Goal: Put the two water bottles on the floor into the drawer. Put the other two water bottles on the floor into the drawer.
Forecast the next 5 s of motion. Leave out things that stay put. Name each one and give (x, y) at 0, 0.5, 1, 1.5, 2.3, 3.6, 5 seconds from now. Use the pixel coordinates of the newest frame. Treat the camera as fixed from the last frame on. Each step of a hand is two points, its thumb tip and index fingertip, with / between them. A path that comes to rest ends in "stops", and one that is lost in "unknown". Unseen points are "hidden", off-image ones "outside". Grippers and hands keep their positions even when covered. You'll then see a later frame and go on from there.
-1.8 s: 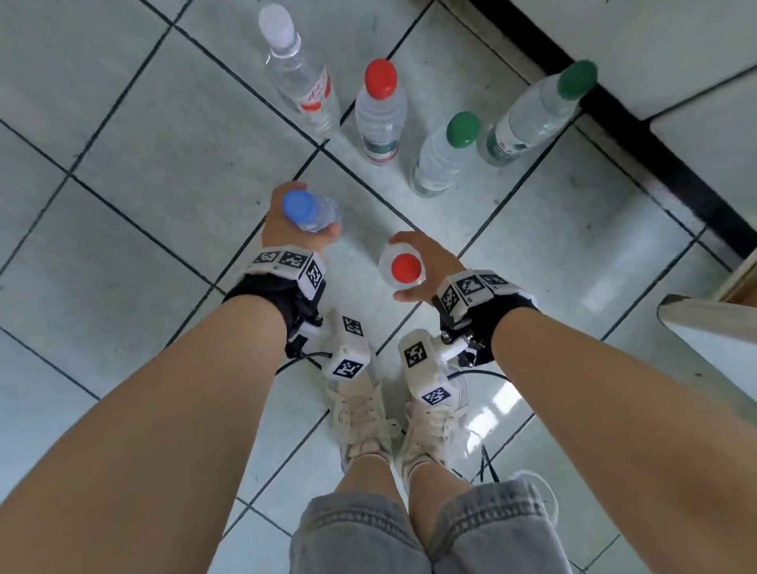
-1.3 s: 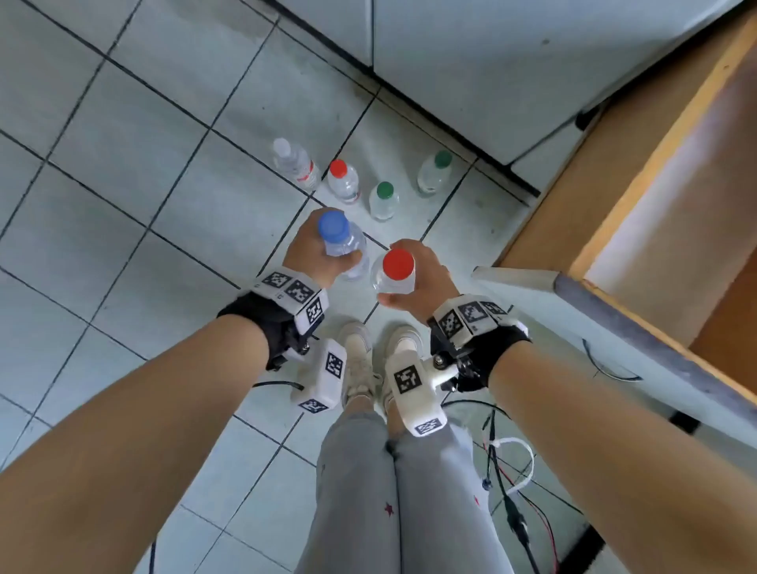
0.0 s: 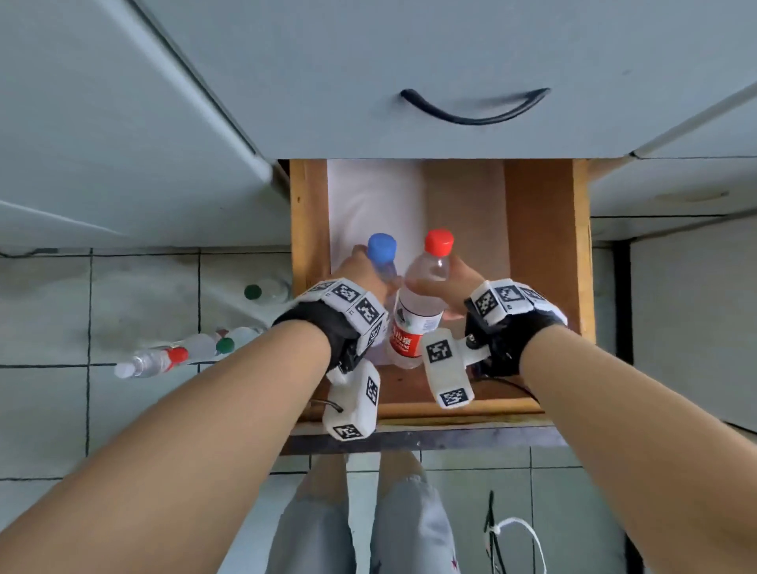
clear bottle with light blue cap: (380, 290) (363, 277) (346, 263) stops
red-capped water bottle: (419, 303) (404, 297) (391, 293) stops
red-capped water bottle: (199, 348) (199, 348) (199, 348) (199, 348) (199, 348) (173, 226) (433, 295)
green-capped water bottle: (241, 340) (241, 340) (241, 340) (241, 340) (241, 340) (297, 283) (472, 289)

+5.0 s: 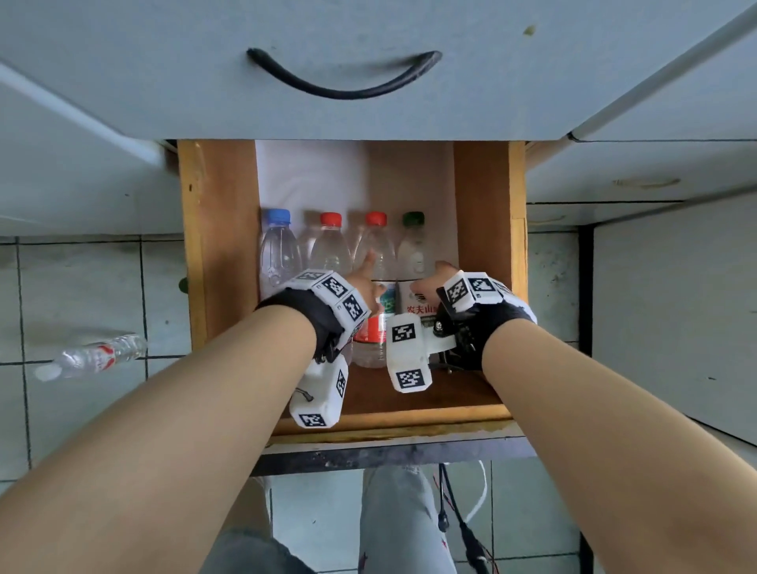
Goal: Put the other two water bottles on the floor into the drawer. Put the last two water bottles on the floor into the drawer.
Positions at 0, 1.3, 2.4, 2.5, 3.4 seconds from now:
white-capped water bottle with red label: (95, 356) (95, 356) outside outside (286, 316)
green-capped water bottle: (184, 285) (184, 285) outside outside (439, 295)
left hand: (374, 309)/(379, 259) (69, 386)/outside outside outside (293, 280)/(270, 252)
right hand: (411, 305)/(417, 306) (182, 323)/(223, 295) outside/(51, 348) outside (423, 273)/(471, 248)

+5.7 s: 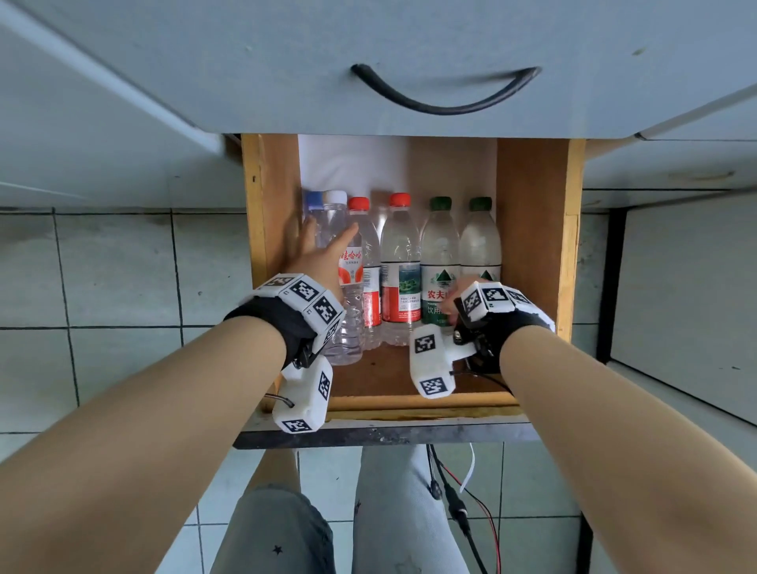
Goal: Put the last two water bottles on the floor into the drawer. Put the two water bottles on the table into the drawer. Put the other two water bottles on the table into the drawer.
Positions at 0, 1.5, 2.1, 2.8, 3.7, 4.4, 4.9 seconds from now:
green-capped water bottle: (479, 263) (472, 316) stops
white-capped water bottle with red label: hidden hidden hidden hidden (385, 264) (385, 287) (385, 287)
white-capped water bottle with red label: hidden hidden hidden hidden (425, 267) (430, 290) (430, 290)

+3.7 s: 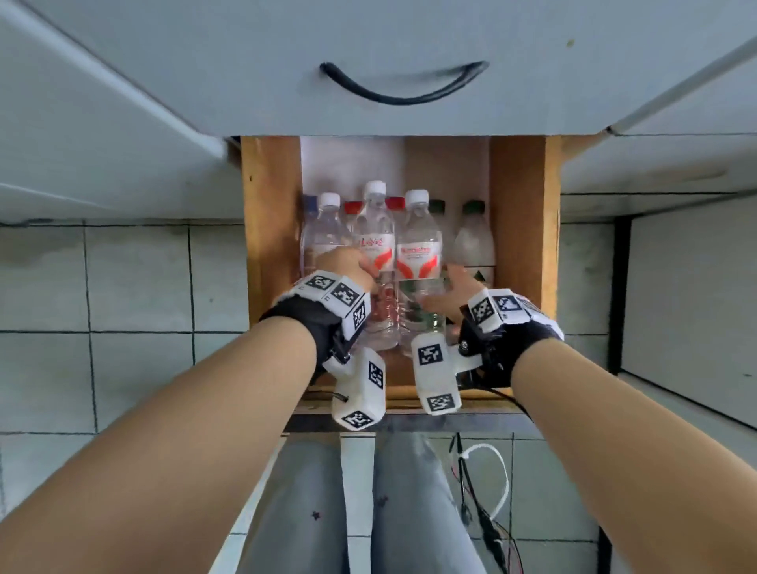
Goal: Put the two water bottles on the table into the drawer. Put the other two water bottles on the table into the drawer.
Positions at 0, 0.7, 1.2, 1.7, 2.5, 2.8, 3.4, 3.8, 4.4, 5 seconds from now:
white-capped water bottle with red label: (375, 260) (375, 283) stops
white-capped water bottle with red label: (418, 266) (416, 284) stops
white-capped water bottle with red label: hidden hidden hidden hidden (536, 154) (475, 257) (468, 261) (466, 255) (483, 229) (483, 229)
left hand: (374, 286)/(379, 270) (330, 209)/(349, 204) unknown
right hand: (410, 302)/(435, 274) (379, 245)/(371, 233) unknown

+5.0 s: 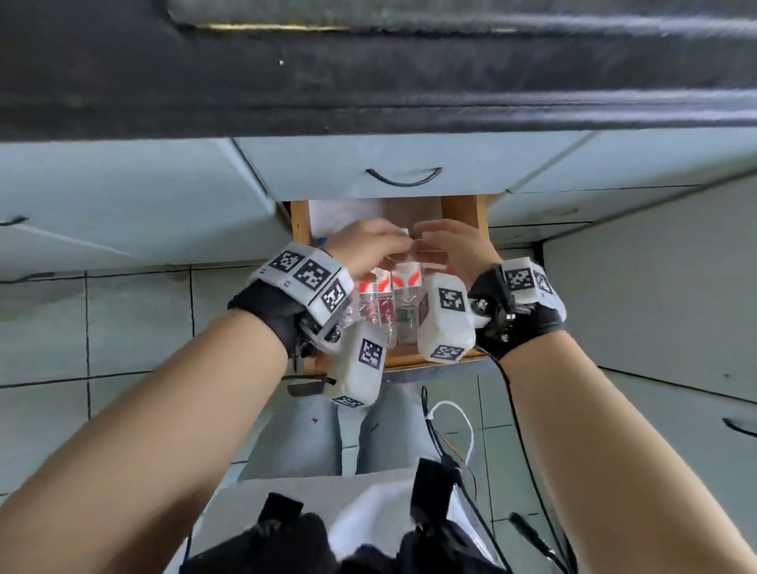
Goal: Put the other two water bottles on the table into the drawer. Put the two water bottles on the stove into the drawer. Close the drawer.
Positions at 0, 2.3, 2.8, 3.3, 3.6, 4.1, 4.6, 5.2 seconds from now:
white-capped water bottle with red label: hidden (437, 250) (407, 276) (403, 278) (406, 283) (402, 297) stops
blue-capped bottle with blue label: hidden (526, 264) (454, 273) (433, 274) (434, 275) (436, 290) stops
wooden drawer: (390, 290) (390, 290) (390, 290) (390, 290) (390, 290) (390, 290) (397, 280) (391, 235)
left hand: (414, 239)/(415, 242) (475, 308)/(434, 199) (425, 280)/(383, 248) (407, 280)/(374, 252) (404, 283)/(403, 280) (373, 351)/(386, 357) (364, 392)/(367, 396) (350, 306)/(353, 297)
right hand: (422, 240)/(410, 234) (475, 313)/(487, 239) (434, 300)/(446, 279) (421, 300)/(443, 277) (425, 305)/(435, 278) (432, 363)/(428, 370) (442, 392)/(433, 381) (436, 302)/(432, 295)

